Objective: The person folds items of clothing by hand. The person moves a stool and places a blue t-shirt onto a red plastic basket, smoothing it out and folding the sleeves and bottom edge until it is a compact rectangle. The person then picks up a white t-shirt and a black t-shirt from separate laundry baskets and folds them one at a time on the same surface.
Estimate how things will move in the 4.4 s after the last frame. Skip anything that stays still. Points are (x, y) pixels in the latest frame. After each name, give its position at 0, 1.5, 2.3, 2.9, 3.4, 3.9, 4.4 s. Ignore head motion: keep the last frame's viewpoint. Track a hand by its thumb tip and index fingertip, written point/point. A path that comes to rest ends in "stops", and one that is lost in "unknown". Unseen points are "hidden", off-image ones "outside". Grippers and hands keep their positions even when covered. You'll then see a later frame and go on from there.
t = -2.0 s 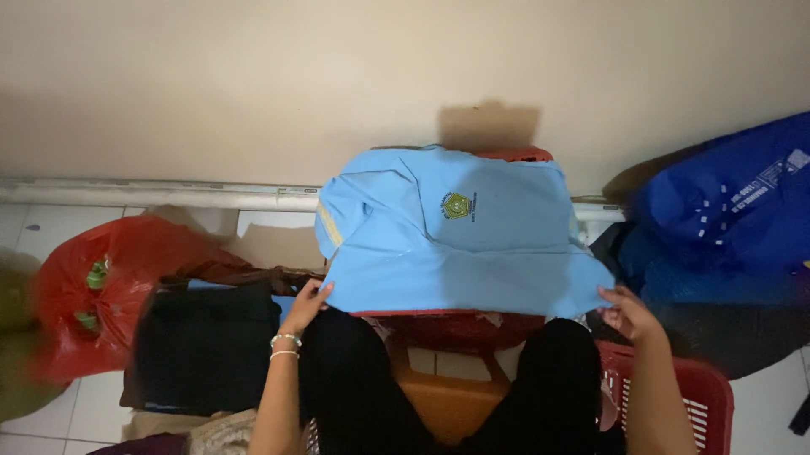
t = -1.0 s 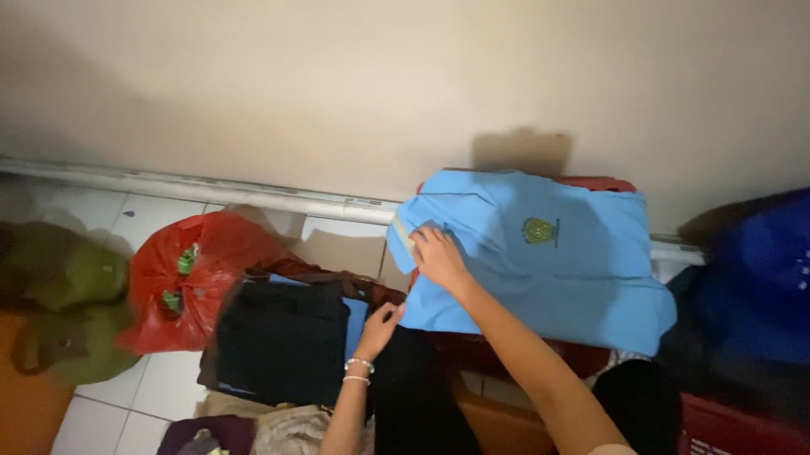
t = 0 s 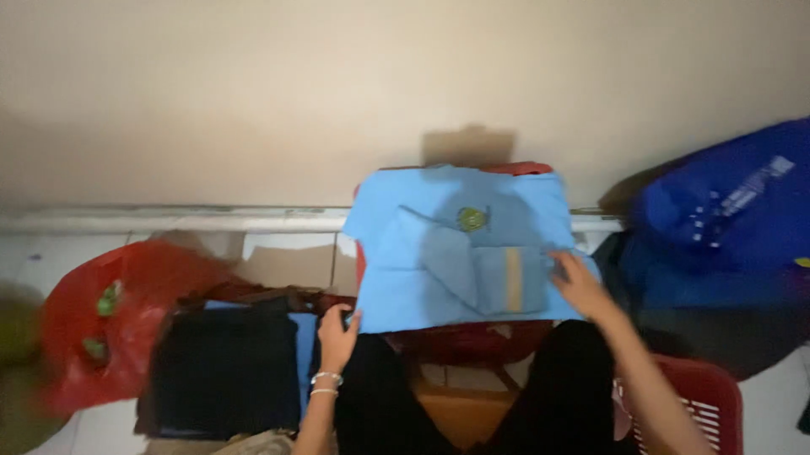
light blue long-sleeved shirt: (461, 248) (479, 251) (474, 252) (460, 252) (467, 248) (470, 263) (475, 269)
left hand: (358, 313)/(348, 310) (407, 276)/(386, 256) (399, 309)/(402, 291) (357, 308)/(352, 308) (330, 277)/(331, 266) (371, 201)/(350, 192) (348, 261)/(343, 259)
right hand: (550, 276)/(548, 256) (672, 228)/(673, 245) (624, 255)/(627, 258) (574, 259)/(566, 266) (607, 241)/(612, 239) (551, 194)/(558, 174) (602, 241)/(610, 234)

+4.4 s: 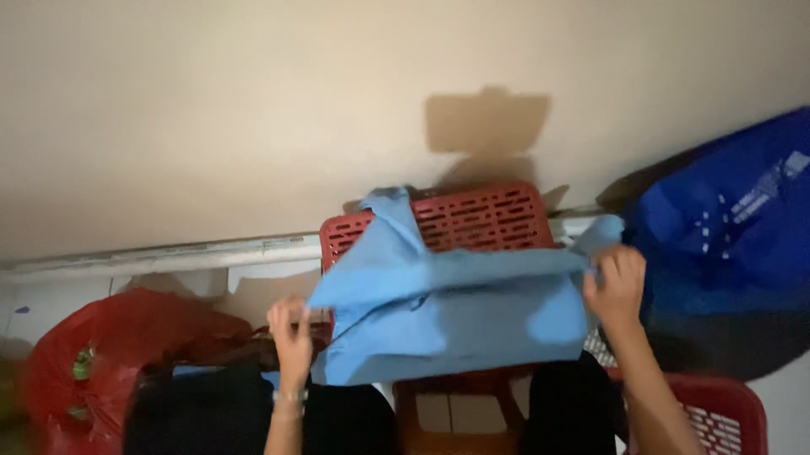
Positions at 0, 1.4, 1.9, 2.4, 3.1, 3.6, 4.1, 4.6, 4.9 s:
left hand: (309, 312)/(304, 309) (396, 324)/(386, 304) (359, 360)/(346, 343) (406, 310)/(390, 283) (376, 303)/(362, 282) (315, 283)/(306, 282) (412, 330)/(413, 324) (389, 341)/(397, 331) (388, 343)/(394, 334)
right hand: (587, 271)/(595, 264) (478, 421)/(458, 413) (584, 264)/(610, 275) (618, 263)/(623, 264) (598, 282)/(602, 277) (559, 246)/(568, 246) (606, 271)/(616, 279) (627, 253)/(634, 267) (631, 248)/(636, 266)

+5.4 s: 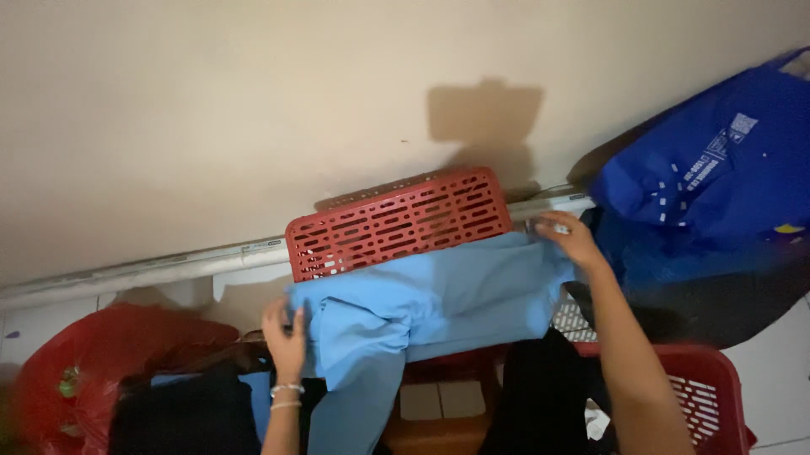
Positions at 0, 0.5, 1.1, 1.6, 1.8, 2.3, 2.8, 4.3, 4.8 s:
light blue long-sleeved shirt: (428, 306) (428, 300) (423, 304) (423, 301) (423, 301) (421, 298) (420, 302) (384, 415) (429, 348)
left hand: (301, 311)/(287, 303) (295, 298)/(288, 300) (355, 300)/(349, 285) (353, 299)/(348, 285) (353, 300)/(348, 286) (353, 297)/(348, 283) (355, 299)/(348, 280) outside (349, 378)/(347, 360)
right hand: (542, 229)/(542, 218) (538, 214)/(543, 211) (507, 249)/(513, 235) (504, 231)/(511, 227) (503, 217)/(512, 215) (523, 255)/(525, 254) (551, 270)/(564, 270) outside outside

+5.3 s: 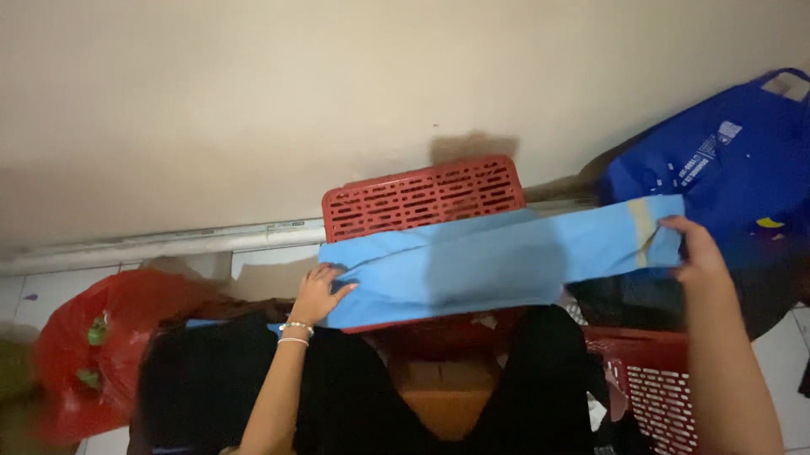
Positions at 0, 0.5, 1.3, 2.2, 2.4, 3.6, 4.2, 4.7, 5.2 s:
left hand: (350, 286)/(342, 273) (336, 259)/(331, 252) (327, 240)/(323, 232) (337, 241)/(331, 238) (365, 249)/(359, 237) (333, 232)/(331, 225) (327, 243)/(329, 235) stops
right hand: (667, 220)/(661, 218) (583, 225)/(595, 213) (513, 239)/(518, 218) (419, 230)/(423, 227) (423, 222)/(426, 221) (499, 232)/(502, 212) (506, 230)/(505, 213) (409, 222)/(410, 220) (415, 229)/(419, 225)

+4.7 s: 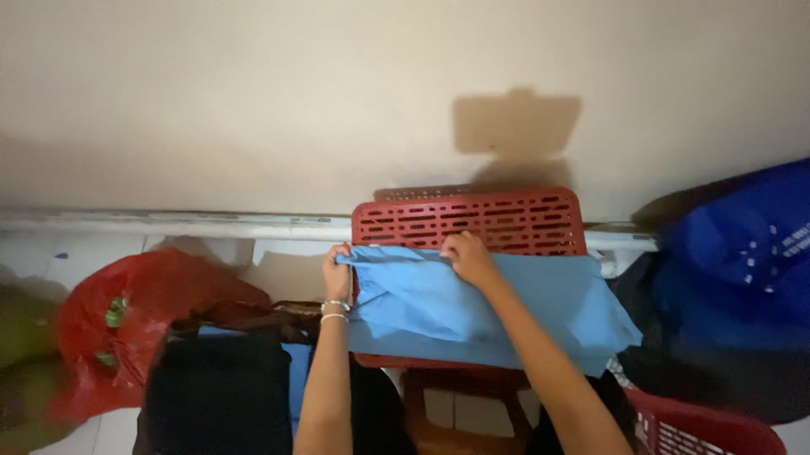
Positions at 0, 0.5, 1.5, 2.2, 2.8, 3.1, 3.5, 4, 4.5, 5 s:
light blue long-sleeved shirt: (471, 311) (474, 310) (476, 303) (474, 297) (468, 304) (505, 306) (542, 319) (481, 305) (446, 305) (444, 300)
left hand: (348, 256)/(350, 255) (352, 258)/(352, 257) (350, 256)/(345, 241) (396, 256)/(392, 231) (401, 259)/(395, 235) (507, 320)/(510, 287) (535, 330)/(539, 296) (460, 278)/(478, 266) (411, 276)/(440, 265) (340, 265)/(362, 250)
right hand: (444, 249)/(445, 247) (450, 259)/(454, 255) (456, 235)/(462, 235) (597, 283)/(611, 269) (586, 299)/(581, 312) (635, 314)/(617, 318) (736, 370)/(711, 349) (531, 321)/(542, 281) (457, 300)/(474, 266) (456, 305)/(474, 274)

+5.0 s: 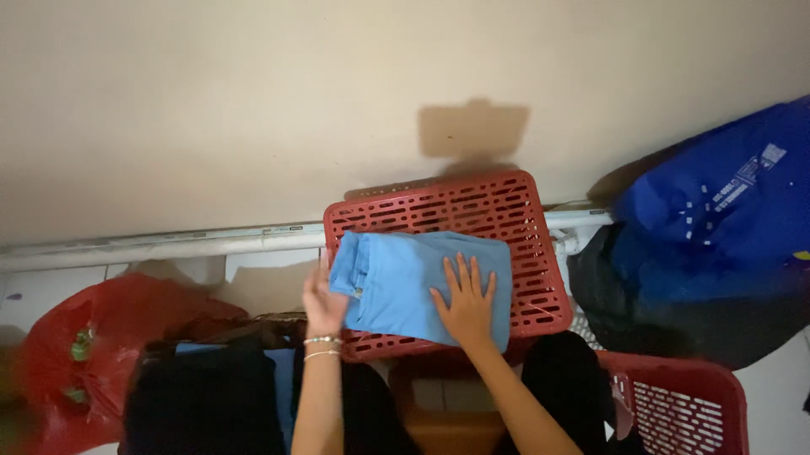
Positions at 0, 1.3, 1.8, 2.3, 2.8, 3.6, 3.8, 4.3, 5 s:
light blue long-sleeved shirt: (421, 287) (431, 292) (426, 292) (426, 290) (416, 293) (418, 288) (420, 288) (416, 295) (398, 343)
left hand: (317, 265)/(337, 249) (376, 252)/(360, 242) (374, 245)/(352, 241) (365, 250)/(353, 248) (354, 250)/(346, 252) (388, 277)/(387, 252) (381, 270)/(383, 247) (433, 305)/(413, 283) (376, 330)/(397, 308)
right hand: (433, 290)/(447, 259) (504, 252)/(496, 248) (501, 253)/(502, 251) (502, 252)/(504, 251) (498, 251)/(501, 251) (444, 286)/(459, 258) (463, 285)/(487, 262) (460, 311)/(468, 289) (440, 402)/(458, 353)

